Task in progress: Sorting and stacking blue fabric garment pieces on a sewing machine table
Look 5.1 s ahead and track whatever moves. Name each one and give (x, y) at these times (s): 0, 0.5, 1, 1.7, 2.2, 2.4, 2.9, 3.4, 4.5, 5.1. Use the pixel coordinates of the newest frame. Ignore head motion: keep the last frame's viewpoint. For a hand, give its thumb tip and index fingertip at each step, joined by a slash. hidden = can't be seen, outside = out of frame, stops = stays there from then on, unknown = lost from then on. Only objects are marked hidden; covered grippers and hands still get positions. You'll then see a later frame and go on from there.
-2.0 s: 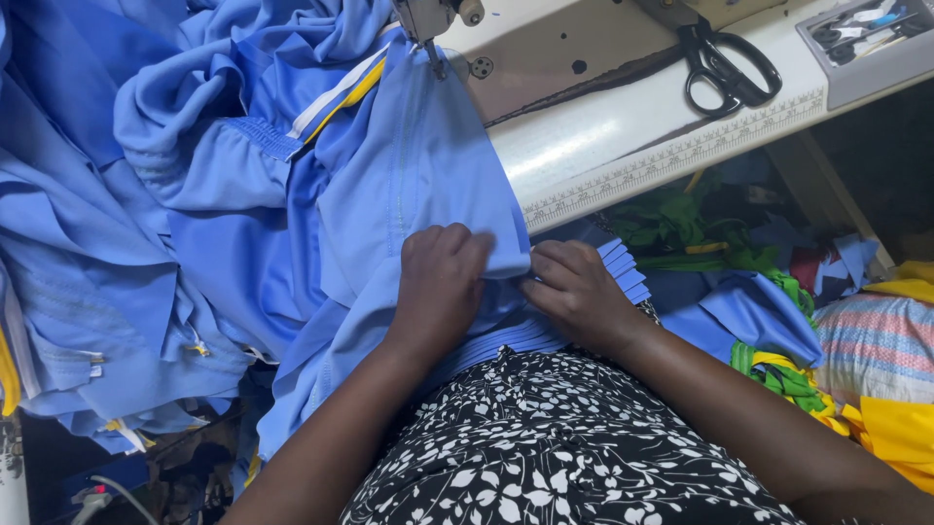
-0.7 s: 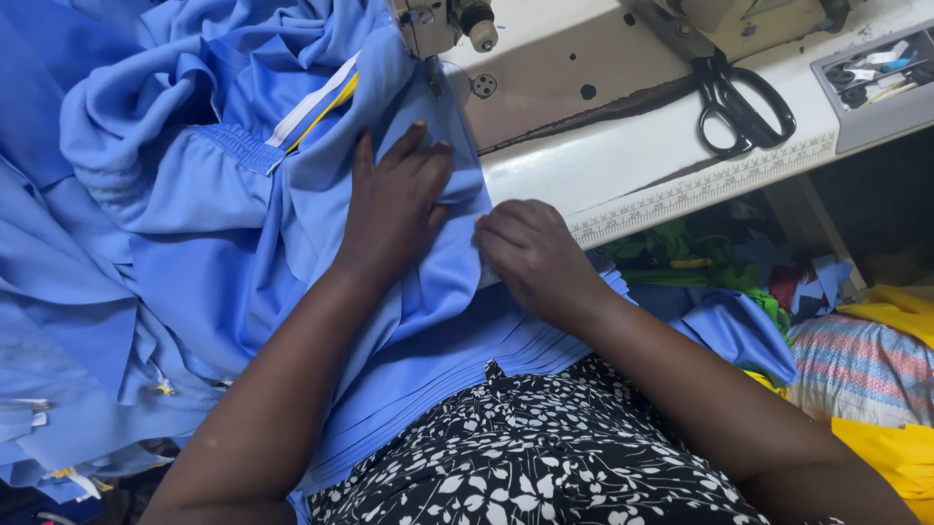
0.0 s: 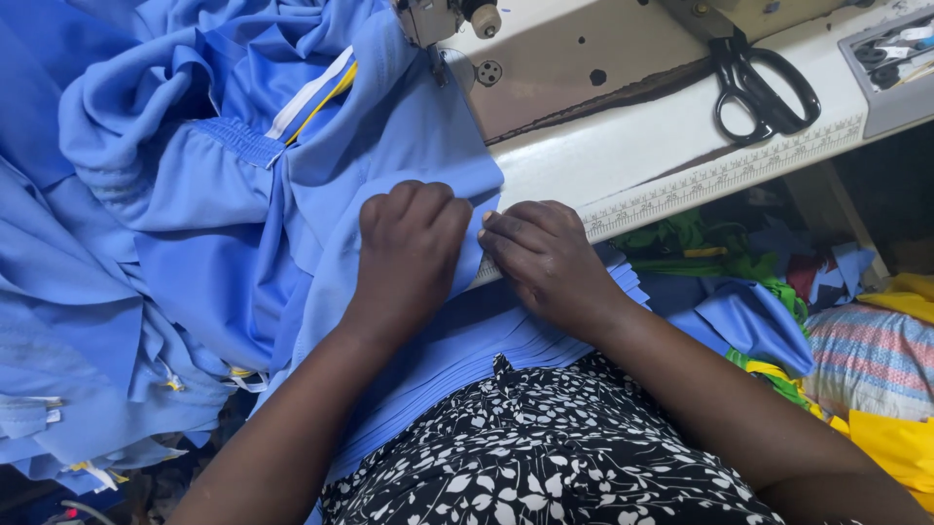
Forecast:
blue garment with elastic cuff and white-yellow stripe: (289, 178) (295, 177) (291, 172) (287, 167) (279, 156) (269, 147) (261, 131) (261, 126) (256, 112) outside
left hand: (460, 224)/(460, 217) (479, 218)/(478, 208) (470, 210)/(474, 205) (491, 226)/(497, 206) (460, 197)/(474, 175) (449, 167)/(454, 146) (430, 147)/(449, 122) (421, 126)/(440, 107) (340, 213)/(306, 162) outside
right hand: (490, 255)/(486, 247) (489, 256)/(487, 245) (483, 242)/(483, 230) (489, 260)/(488, 245) (463, 213)/(464, 203) (452, 177)/(450, 172) outside outside outside outside

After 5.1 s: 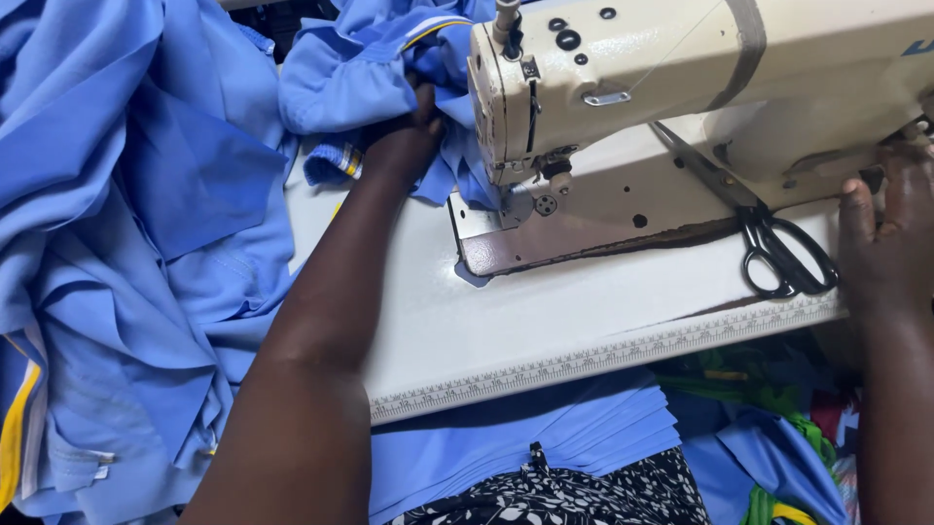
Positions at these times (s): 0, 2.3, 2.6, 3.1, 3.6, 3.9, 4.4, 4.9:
blue garment with elastic cuff and white-yellow stripe: (387, 90) (371, 136) stops
plain blue cut fabric panel: hidden (329, 323) (373, 351) (332, 376) (332, 411) (319, 435) (324, 488) (328, 507)
left hand: (443, 123)/(435, 96) outside/(9, 510) (347, 484)/(349, 434) (418, 381)/(414, 360) (429, 457)/(427, 451) (454, 458)/(432, 469) (467, 495)/(465, 515) outside

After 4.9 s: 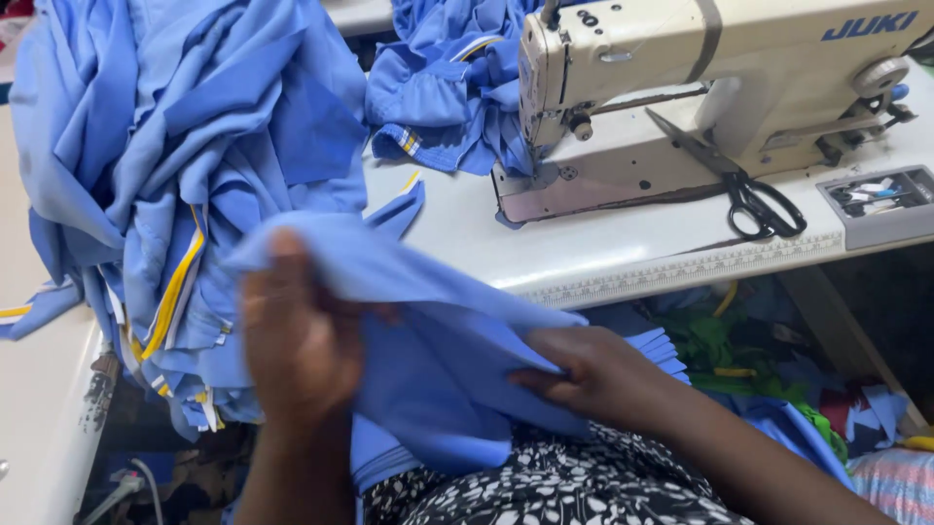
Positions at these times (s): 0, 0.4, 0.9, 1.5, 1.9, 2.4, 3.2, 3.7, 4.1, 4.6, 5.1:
plain blue cut fabric panel: (416, 335) (402, 360) (474, 313) (468, 271) (444, 284) (459, 275) stops
light blue sleeve with stripe and elastic cuff: hidden hidden hidden hidden (70, 167) outside (525, 403) (496, 332) (448, 298) (493, 289) (495, 283)
left hand: (349, 287)/(295, 248) (231, 210)/(175, 180) (546, 291)/(510, 234) (427, 222)/(426, 218) outside/(21, 142) outside (503, 318)/(503, 324) (503, 275)/(513, 271) (436, 176)/(431, 184) (461, 169)/(456, 171) (455, 173)/(446, 181)
right hand: (519, 382)/(529, 368) (669, 478)/(671, 410) (649, 348)/(653, 328) (554, 315)/(550, 279) (600, 318)/(594, 299) (597, 343)/(589, 326) (539, 359)/(533, 363) (545, 323)/(550, 300) (554, 352)/(549, 353) (640, 310)/(644, 308) (645, 296)/(664, 289)

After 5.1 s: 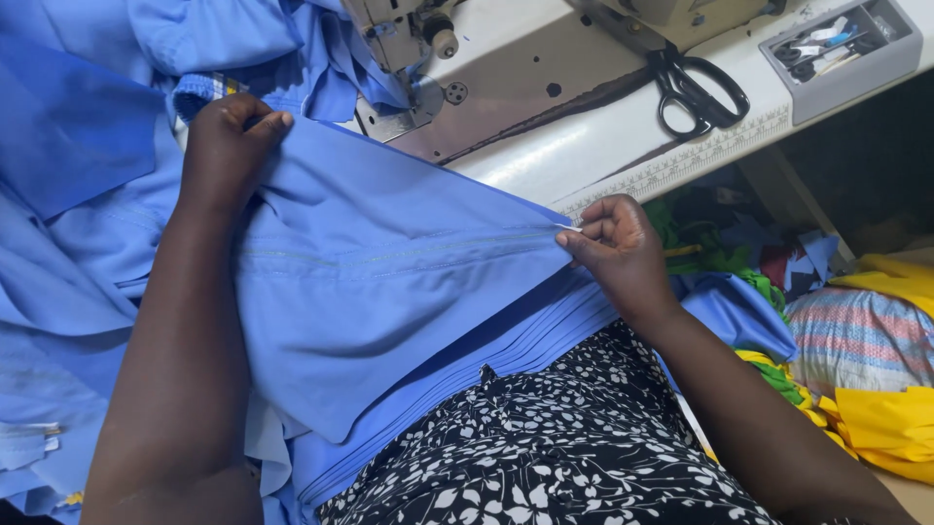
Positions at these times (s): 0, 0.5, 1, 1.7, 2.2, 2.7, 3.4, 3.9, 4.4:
plain blue cut fabric panel: (489, 190) (397, 167) (175, 222) (166, 226) (169, 222) (167, 224) hidden hidden hidden
light blue sleeve with stripe and elastic cuff: (379, 262) (377, 276) (379, 284) (378, 289) (374, 289) (376, 289) (366, 272) (357, 268) (356, 257)
left hand: (286, 117)/(280, 131) (295, 147)/(288, 141) (337, 149)/(322, 150) (348, 152)/(314, 155) (350, 152)/(310, 154) (352, 151)/(314, 149) (396, 135)/(399, 139) (446, 196)/(412, 128) (451, 186)/(421, 114)
right hand: (564, 236)/(585, 222) (558, 257)/(570, 247) (571, 297)/(573, 277) (536, 285)/(539, 281) (533, 287)/(556, 257) (539, 292)/(548, 285) (574, 331)/(591, 346) (602, 173)/(601, 172) outside

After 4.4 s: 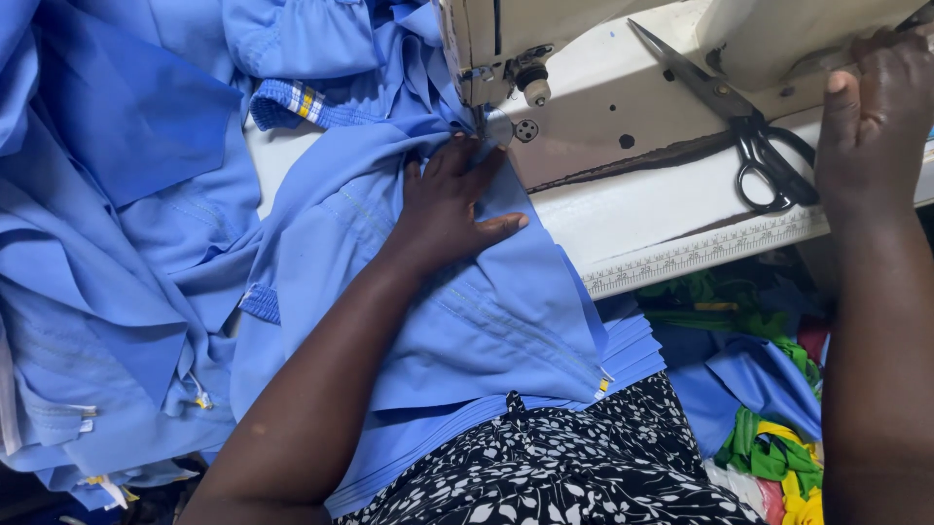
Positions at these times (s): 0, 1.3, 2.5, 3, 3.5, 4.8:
plain blue cut fabric panel: hidden (310, 399) (302, 416) (323, 414) (384, 351) (322, 339)
light blue sleeve with stripe and elastic cuff: (416, 277) (389, 252) (377, 252) (385, 248) (365, 209) (367, 201)
left hand: (521, 223)/(501, 150) (512, 303)/(476, 210) (511, 344)/(516, 318) (528, 323)/(539, 285) (496, 246)/(500, 230) (513, 287)/(518, 271)
right hand: (841, 73)/(845, 66) (541, 343)/(537, 333) (553, 394)/(537, 371) (560, 380)/(550, 366) (526, 313)/(519, 295) (527, 310)/(522, 298)

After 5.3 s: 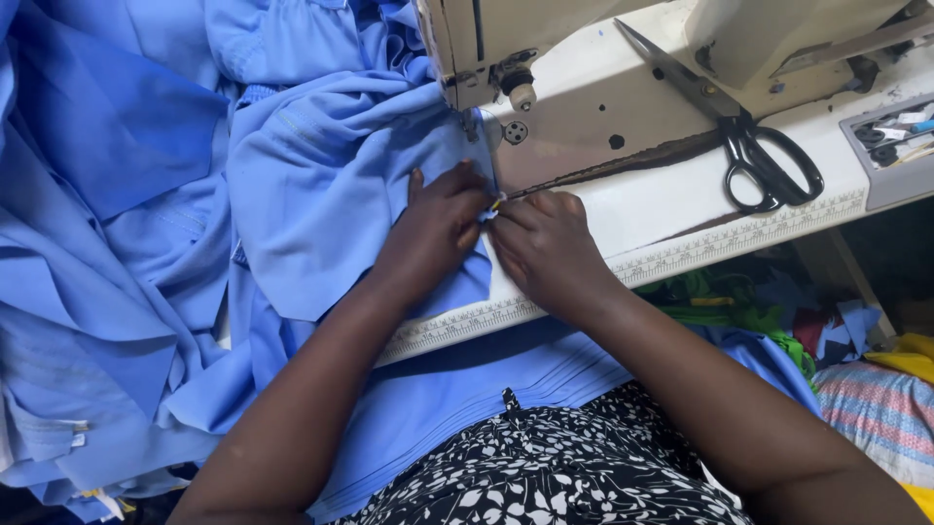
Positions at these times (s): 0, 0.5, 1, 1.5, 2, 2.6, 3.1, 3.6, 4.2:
plain blue cut fabric panel: (270, 343) (268, 329) (267, 329) (266, 296) (264, 297) (417, 245) (531, 248) (508, 281) (505, 279)
light blue sleeve with stripe and elastic cuff: (347, 182) (344, 171) (341, 168) (330, 146) (326, 144) (344, 174) (415, 262) (318, 252) (306, 261)
left hand: (479, 229)/(494, 207) (495, 215)/(489, 196) (456, 214)/(490, 180) (460, 166)/(476, 151) (455, 161)/(471, 147) (355, 171)/(326, 164) (465, 405)/(469, 294) (186, 150)/(152, 128) (402, 245)/(388, 199)
right hand: (491, 245)/(497, 233) (531, 226)/(537, 210) (829, 75)/(873, 34) (852, 63)/(851, 48) (860, 67)/(851, 71) (864, 86)/(861, 78) (544, 331)/(558, 316) (550, 370)/(552, 379) (565, 348)/(581, 366)

